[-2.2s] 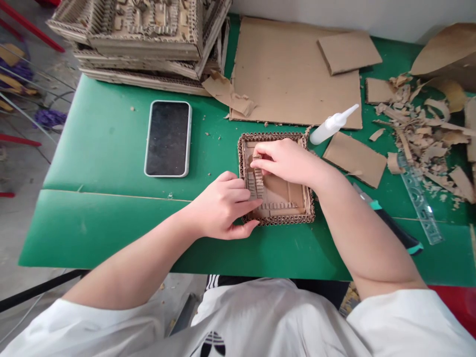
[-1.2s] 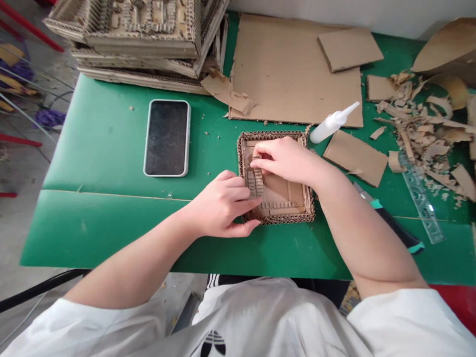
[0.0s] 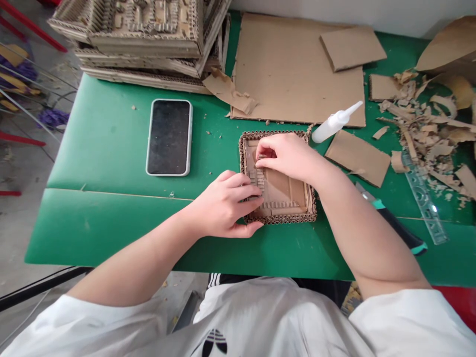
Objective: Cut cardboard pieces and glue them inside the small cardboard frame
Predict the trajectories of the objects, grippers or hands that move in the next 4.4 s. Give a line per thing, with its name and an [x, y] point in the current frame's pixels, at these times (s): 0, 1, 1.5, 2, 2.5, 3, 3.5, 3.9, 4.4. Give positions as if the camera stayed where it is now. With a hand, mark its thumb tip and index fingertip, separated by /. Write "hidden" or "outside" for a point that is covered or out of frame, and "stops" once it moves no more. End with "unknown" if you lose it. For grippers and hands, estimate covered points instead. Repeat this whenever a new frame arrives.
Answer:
left hand: [261, 222]/[264, 204] [256, 200]/[263, 183] [258, 201]/[264, 183] [260, 206]/[268, 178] [260, 206]/[267, 179] [259, 205]/[267, 179] [257, 204]/[268, 181] [257, 205]/[268, 182] [256, 177]/[257, 157]
right hand: [259, 163]/[260, 162] [259, 153]/[261, 156] [262, 152]/[262, 155] [263, 153]/[262, 156] [262, 152]/[262, 156] [261, 152]/[261, 155] [261, 155]/[262, 158] [262, 154]/[261, 158] [276, 152]/[265, 151]

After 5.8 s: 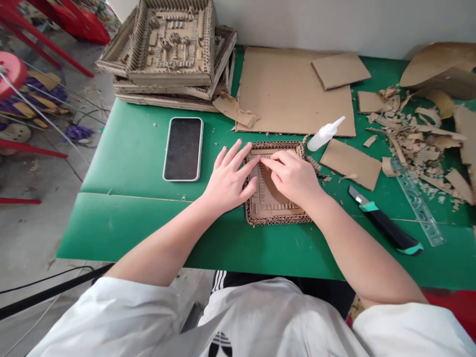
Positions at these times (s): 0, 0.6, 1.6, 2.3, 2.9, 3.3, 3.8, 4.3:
left hand: [255, 178]/[260, 159] [254, 184]/[267, 177] [251, 183]/[267, 176] [251, 183]/[268, 175] [250, 182]/[269, 172] [251, 183]/[269, 171] [256, 184]/[270, 168] [251, 184]/[268, 166]
right hand: [275, 167]/[262, 163] [267, 199]/[262, 205] [269, 201]/[260, 203] [271, 195]/[257, 188] [271, 197]/[256, 189] [271, 196]/[257, 188] [269, 197]/[254, 189] [273, 201]/[257, 193]

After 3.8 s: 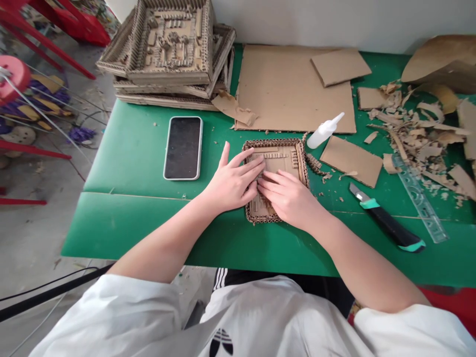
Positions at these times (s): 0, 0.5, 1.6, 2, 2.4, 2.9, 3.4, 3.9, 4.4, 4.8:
small square cardboard frame: [276, 180] [276, 180] [276, 180] [276, 180] [276, 180] [276, 180] [279, 182] [280, 182] [275, 178] [269, 150]
left hand: [255, 182]/[270, 166] [251, 182]/[268, 164] [245, 178]/[262, 163] [253, 183]/[267, 169] [253, 181]/[267, 164] [251, 178]/[265, 161] [268, 193]/[272, 171] [259, 176]/[257, 173] [243, 166]/[237, 146] [238, 158]/[221, 134]
right hand: [269, 195]/[254, 187] [273, 198]/[257, 191] [271, 205]/[256, 194] [268, 206]/[256, 195] [280, 185]/[269, 170] [283, 177]/[275, 168] [307, 165]/[297, 159] [301, 168]/[292, 162] [296, 175]/[299, 157] [305, 166]/[310, 142]

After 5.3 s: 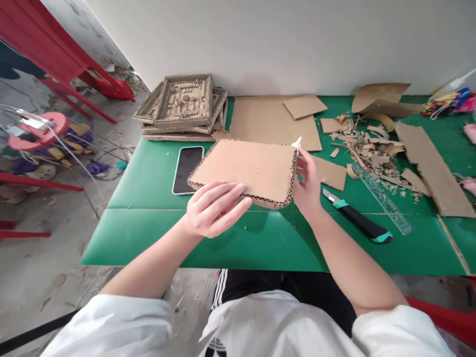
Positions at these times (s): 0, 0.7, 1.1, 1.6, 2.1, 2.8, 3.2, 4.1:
small square cardboard frame: [245, 172] [230, 163] [252, 197] [209, 175] [144, 143] [243, 184] [258, 192] [258, 192]
white glue bottle: [297, 146] [297, 146] [297, 146] [297, 146] [297, 146] [297, 146] [294, 152] [359, 132]
long corrugated cardboard strip: [286, 171] [286, 171] [286, 171] [286, 171] [286, 171] [311, 168] [314, 169] [319, 171]
left hand: [238, 200]/[249, 207] [229, 197]/[232, 197] [245, 225]/[248, 229] unknown
right hand: [290, 169]/[297, 148] [289, 169]/[285, 156] [276, 151]/[259, 150] [288, 170]/[280, 161] [274, 176]/[276, 166] [320, 179]/[321, 173] [300, 155]/[306, 144] [343, 138]/[350, 134]

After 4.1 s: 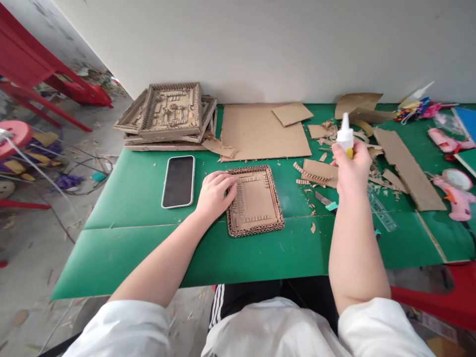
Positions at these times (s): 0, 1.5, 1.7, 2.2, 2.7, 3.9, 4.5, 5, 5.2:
white glue bottle: [345, 139] [301, 166] [317, 160] [320, 163] [316, 166] stops
long corrugated cardboard strip: [311, 176] [259, 179] [268, 182] [268, 186] [253, 166] [266, 193] [270, 195] [265, 199] [264, 199]
left hand: [235, 185]/[240, 181] [234, 190]/[242, 182] [232, 196]/[248, 191] [237, 195]/[247, 193] [231, 186]/[234, 183] [272, 220]/[273, 210] [273, 223]/[275, 213] [268, 224]/[273, 219] [265, 225]/[271, 219]
right hand: [331, 145]/[336, 141] [286, 173]/[293, 168] [303, 160]/[309, 161] [304, 167]/[316, 157] [325, 157]/[334, 149] [257, 178]/[256, 177] [260, 178]/[260, 176] [259, 181]/[260, 183] [255, 185]/[257, 185]

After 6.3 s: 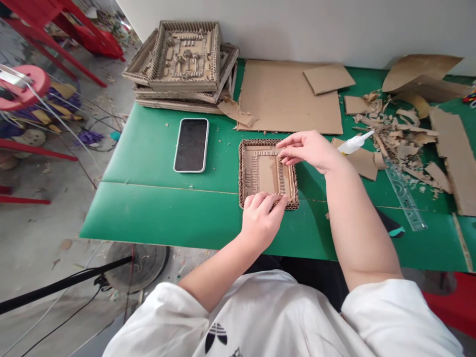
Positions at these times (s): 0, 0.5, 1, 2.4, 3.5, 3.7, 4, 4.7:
long corrugated cardboard strip: [281, 178] [279, 177] [279, 178] [285, 162] [276, 158] [276, 159] [282, 145] [282, 166]
small corrugated cardboard offcut: hidden hidden hidden hidden hidden hidden [239, 172] [236, 151]
left hand: [283, 203]/[288, 199] [283, 203]/[287, 200] [284, 204]/[284, 202] [275, 191]/[270, 188] [254, 179]/[258, 182] [254, 177]/[255, 180] [242, 162]/[243, 167] [283, 169]/[275, 130]
right hand: [278, 153]/[277, 148] [278, 155]/[276, 157] [276, 155]/[276, 158] [302, 133]/[300, 134] [266, 172]/[258, 178] [261, 172]/[255, 180] [267, 163]/[259, 173] [276, 137]/[280, 133]

